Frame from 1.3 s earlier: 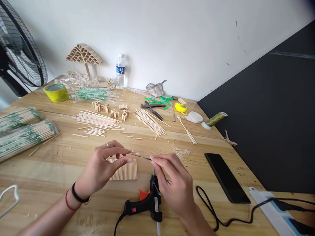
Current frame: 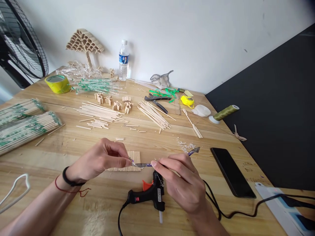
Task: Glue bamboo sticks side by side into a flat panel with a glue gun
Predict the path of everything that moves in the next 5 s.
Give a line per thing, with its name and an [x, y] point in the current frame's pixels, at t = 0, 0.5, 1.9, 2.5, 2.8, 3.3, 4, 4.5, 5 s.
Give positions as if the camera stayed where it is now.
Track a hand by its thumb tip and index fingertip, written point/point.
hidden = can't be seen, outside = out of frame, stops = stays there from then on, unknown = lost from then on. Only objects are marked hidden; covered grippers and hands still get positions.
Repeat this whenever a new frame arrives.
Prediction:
craft knife with purple handle: [150, 165] [148, 175] [153, 159] [152, 161] [149, 163] [148, 163] [146, 167] [149, 164] [150, 162]
left hand: [131, 163]/[128, 169] [133, 175]/[129, 178] [134, 156]/[136, 158] [127, 150]/[128, 155] [133, 155]/[137, 159] [137, 160]/[141, 161] [140, 164]/[139, 171] [133, 150]/[133, 156] [137, 161]/[137, 167]
right hand: [163, 166]/[150, 165] [160, 174]/[147, 177] [162, 160]/[154, 160] [161, 163]/[154, 163] [158, 163]/[150, 164] [156, 164]/[149, 167] [154, 167]/[147, 171] [160, 162]/[150, 166] [162, 161]/[151, 162]

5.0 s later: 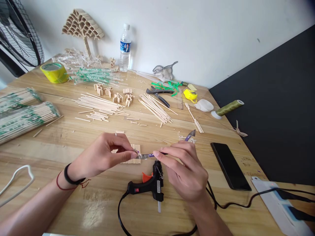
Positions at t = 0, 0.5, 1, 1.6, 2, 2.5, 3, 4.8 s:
craft knife with purple handle: [151, 155] [148, 159] [147, 160] [156, 151] [188, 138] outside [307, 160] [191, 155]
left hand: [137, 154]/[138, 160] [136, 161]/[133, 164] [135, 162]/[129, 166] [131, 142]/[128, 150] [146, 136]/[139, 140] [191, 135]/[189, 128] [187, 133]/[186, 127] unknown
right hand: [163, 154]/[152, 155] [162, 156]/[150, 159] [160, 157]/[150, 160] [166, 151]/[159, 151] [196, 142]/[196, 138] outside outside/[292, 160] [183, 155]/[177, 157]

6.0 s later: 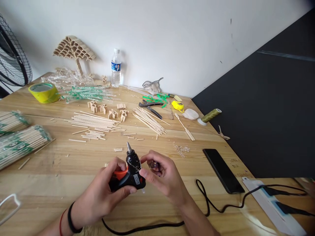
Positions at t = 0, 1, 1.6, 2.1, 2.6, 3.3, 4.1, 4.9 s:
black glue gun with orange trigger: [131, 174] [135, 179] [135, 178] [125, 163] stops
craft knife with purple handle: [154, 165] [161, 163] [164, 157] [143, 165] [142, 161] [143, 160] [142, 163] [142, 163]
left hand: [132, 184]/[125, 175] [136, 190]/[131, 178] [139, 189]/[135, 176] [128, 172]/[124, 167] [129, 171]/[126, 165] [129, 175]/[122, 171] [128, 171]/[122, 168] [129, 173]/[120, 170]
right hand: [138, 169]/[138, 165] [146, 165]/[144, 161] [151, 161]/[152, 156] [144, 164]/[146, 169] [144, 161]/[140, 163] [147, 160]/[144, 164] [145, 162]/[145, 169] [145, 162]/[145, 169]

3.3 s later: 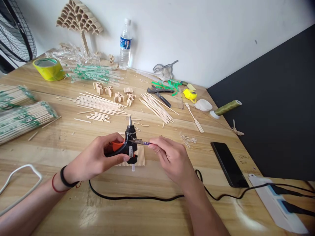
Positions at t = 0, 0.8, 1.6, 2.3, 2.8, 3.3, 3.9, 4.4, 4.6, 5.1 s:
black glue gun with orange trigger: [128, 146] [127, 143] [128, 144] [129, 146] [129, 144] [125, 154] [124, 154] [124, 154] [111, 143] [114, 135]
craft knife with purple handle: [147, 144] [146, 147] [146, 146] [149, 143] [155, 140] [152, 153] [149, 152] [151, 146] [155, 148] [156, 144]
left hand: [132, 156]/[125, 152] [131, 152]/[126, 150] [132, 154]/[123, 151] [133, 156]/[125, 152] [127, 150]/[127, 152] [126, 173]/[123, 163] [116, 168]/[119, 166] [113, 167]/[119, 165] [117, 160]/[125, 147] [127, 149]/[125, 144]
right hand: [152, 144]/[148, 148] [149, 146]/[149, 152] [149, 146]/[148, 153] [153, 143]/[149, 150] [158, 142]/[155, 150] [155, 152]/[152, 160] [152, 152]/[149, 159] [156, 147]/[155, 157] [158, 149]/[156, 158] [161, 146]/[156, 153]

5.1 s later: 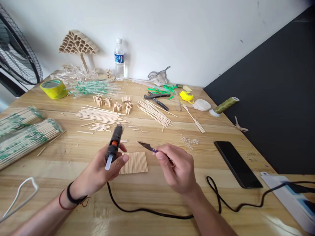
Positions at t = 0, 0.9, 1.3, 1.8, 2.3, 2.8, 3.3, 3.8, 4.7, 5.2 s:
black glue gun with orange trigger: [114, 144] [129, 134] [114, 153] [113, 164] [110, 166] [109, 164] [109, 165] [111, 163] [109, 161] [109, 161]
craft knife with purple handle: [154, 150] [168, 140] [147, 155] [137, 167] [130, 171] [128, 169] [129, 168] [132, 162] [131, 164] [131, 167]
left hand: [127, 157]/[126, 152] [125, 158]/[129, 157] [130, 165]/[108, 170] [133, 186]/[128, 198] [131, 183]/[123, 195] [129, 186]/[120, 193] [128, 194]/[120, 199] [127, 190]/[120, 195] [127, 187]/[120, 193] [127, 185]/[119, 192]
right hand: [159, 151]/[154, 158] [170, 144]/[161, 148] [151, 155]/[145, 160] [139, 169]/[135, 173] [133, 173]/[132, 179] [132, 170]/[130, 176] [132, 170]/[130, 175] [136, 163]/[132, 168] [135, 166]/[133, 173] [135, 169]/[133, 173]

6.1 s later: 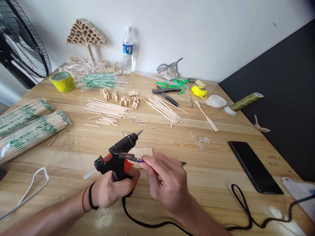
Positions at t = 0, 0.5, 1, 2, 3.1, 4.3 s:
black glue gun with orange trigger: [116, 158] [119, 161] [118, 157] [115, 153] [106, 142] [116, 142]
craft knife with purple handle: [140, 160] [143, 155] [145, 154] [164, 139] [140, 136] [160, 156]
left hand: [131, 187]/[123, 189] [133, 188]/[125, 190] [132, 184]/[124, 186] [127, 189]/[121, 189] [123, 161]/[122, 172] [140, 160]/[139, 159]
right hand: [145, 162]/[139, 165] [149, 158]/[143, 161] [152, 157]/[146, 160] [166, 144]/[160, 146] [133, 137]/[131, 134] [153, 155]/[148, 156]

